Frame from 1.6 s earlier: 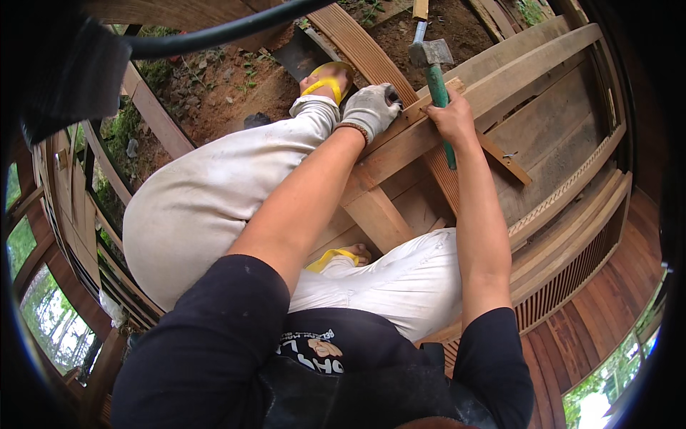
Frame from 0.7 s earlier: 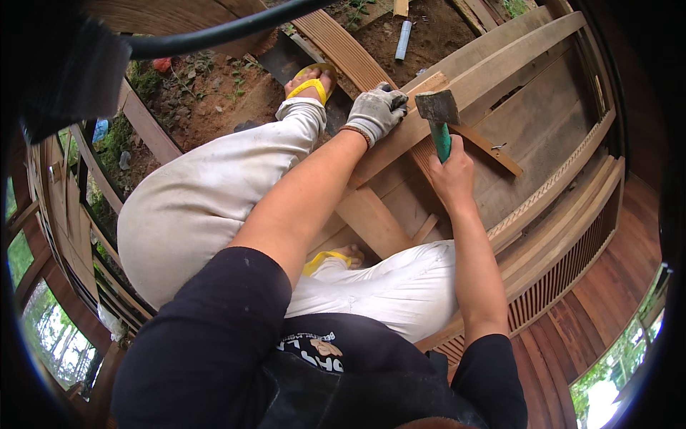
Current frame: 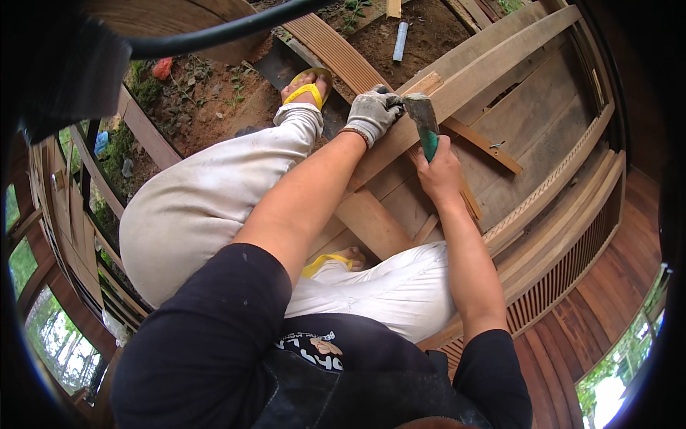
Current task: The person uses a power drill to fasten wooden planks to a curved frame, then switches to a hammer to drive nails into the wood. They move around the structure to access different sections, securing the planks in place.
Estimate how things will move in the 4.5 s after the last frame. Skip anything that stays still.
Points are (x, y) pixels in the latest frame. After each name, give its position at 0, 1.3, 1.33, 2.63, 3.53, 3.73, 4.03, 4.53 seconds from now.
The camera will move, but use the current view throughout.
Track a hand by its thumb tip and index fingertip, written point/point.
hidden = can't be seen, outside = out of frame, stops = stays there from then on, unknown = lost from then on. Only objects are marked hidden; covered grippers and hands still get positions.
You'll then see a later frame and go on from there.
hatchet with green handle: (426, 129) (432, 134) (427, 131) (464, 105) (440, 178) (389, 188) (353, 162) (337, 153)
left hand: (398, 109)/(399, 102) (373, 125)/(370, 124) (373, 124)/(370, 123) (373, 99)/(352, 97) (425, 97)/(411, 97) (424, 99)/(417, 102) (419, 99)/(419, 102) (406, 100)/(402, 102)
right hand: (423, 150)/(434, 143) (422, 151)/(437, 145) (419, 149)/(434, 145) (448, 120)/(452, 126) (420, 171)/(423, 177) (360, 168)/(373, 171) (327, 150)/(333, 154) (317, 145)/(324, 153)

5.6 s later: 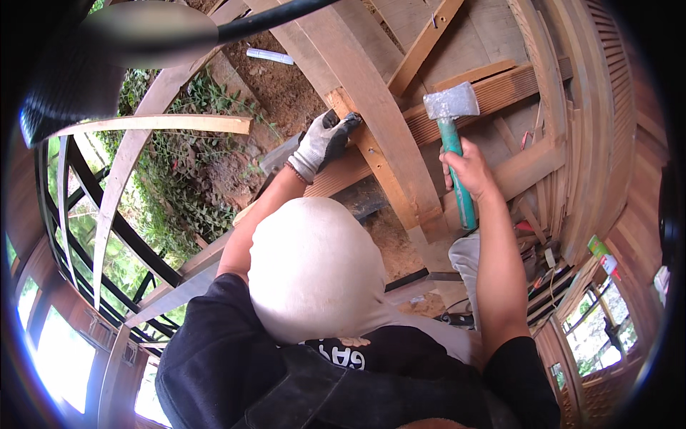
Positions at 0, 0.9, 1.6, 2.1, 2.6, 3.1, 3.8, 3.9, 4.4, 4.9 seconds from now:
hatchet with green handle: (449, 131) (393, 187) (449, 139) (455, 131) (392, 150) (392, 154) (422, 111) (422, 111) (422, 111) (438, 110)
left hand: (354, 118)/(357, 119) (361, 118)/(366, 115) (360, 117)/(359, 119) (358, 118)/(360, 120) (358, 118)/(364, 122) (355, 112)/(363, 120) (346, 174)/(327, 150) (346, 172)/(326, 148) (348, 173)/(329, 149) (361, 124)/(361, 122)
right hand: (440, 156)/(444, 155) (391, 214)/(395, 208) (445, 164)/(446, 165) (449, 155)/(463, 155) (435, 176)/(432, 152) (434, 173)/(434, 148) (385, 170)/(383, 158) (381, 165)/(381, 160) (380, 164)/(382, 161) (441, 146)/(450, 145)

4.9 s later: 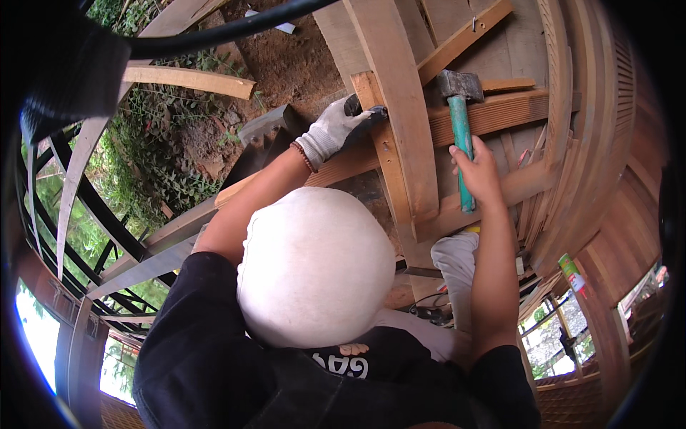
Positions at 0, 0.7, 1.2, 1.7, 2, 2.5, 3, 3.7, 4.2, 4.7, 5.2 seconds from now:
hatchet with green handle: (459, 114) (448, 113) (450, 110) (424, 190) (364, 209) (388, 198) (407, 234) (382, 190) (435, 235) (388, 185) (402, 191)
left hand: (376, 111)/(374, 108) (350, 115)/(353, 113) (341, 96)/(341, 98) (370, 109)/(371, 106) (360, 105)/(363, 104) (374, 107)/(376, 105) (379, 109)/(382, 104) (379, 107)/(383, 103) stops
right hand: (450, 149)/(457, 149) (424, 134)/(430, 134) (424, 126)/(431, 133) (396, 213)/(404, 202) (351, 232)/(359, 219) (370, 213)/(381, 203) (376, 217)/(385, 212) (377, 215)/(381, 211) (380, 216)/(385, 218) (378, 209)/(383, 214) (379, 219)/(385, 220)

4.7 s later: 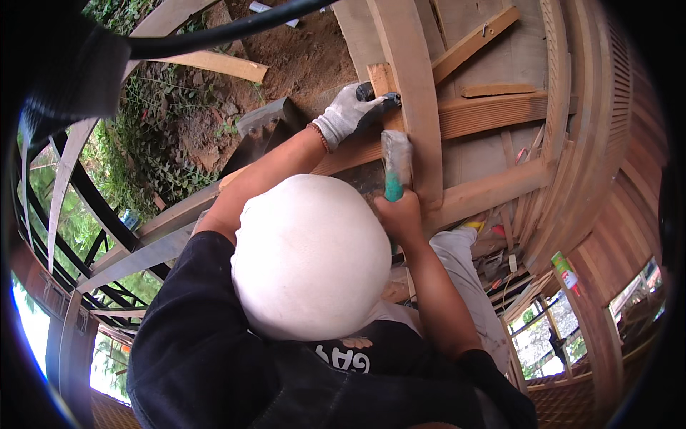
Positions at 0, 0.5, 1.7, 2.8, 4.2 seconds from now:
hatchet with green handle: (396, 174) (412, 179) (463, 228) (354, 190) (417, 183)
left hand: (392, 99)/(392, 96) (392, 96)/(394, 93) (392, 100)/(392, 100) (373, 110)/(370, 105) (366, 171)/(380, 161)
right hand: (383, 198)/(388, 203) (384, 207)/(390, 208) (397, 198)/(401, 201) (351, 218)/(354, 204) (382, 184)/(388, 183)

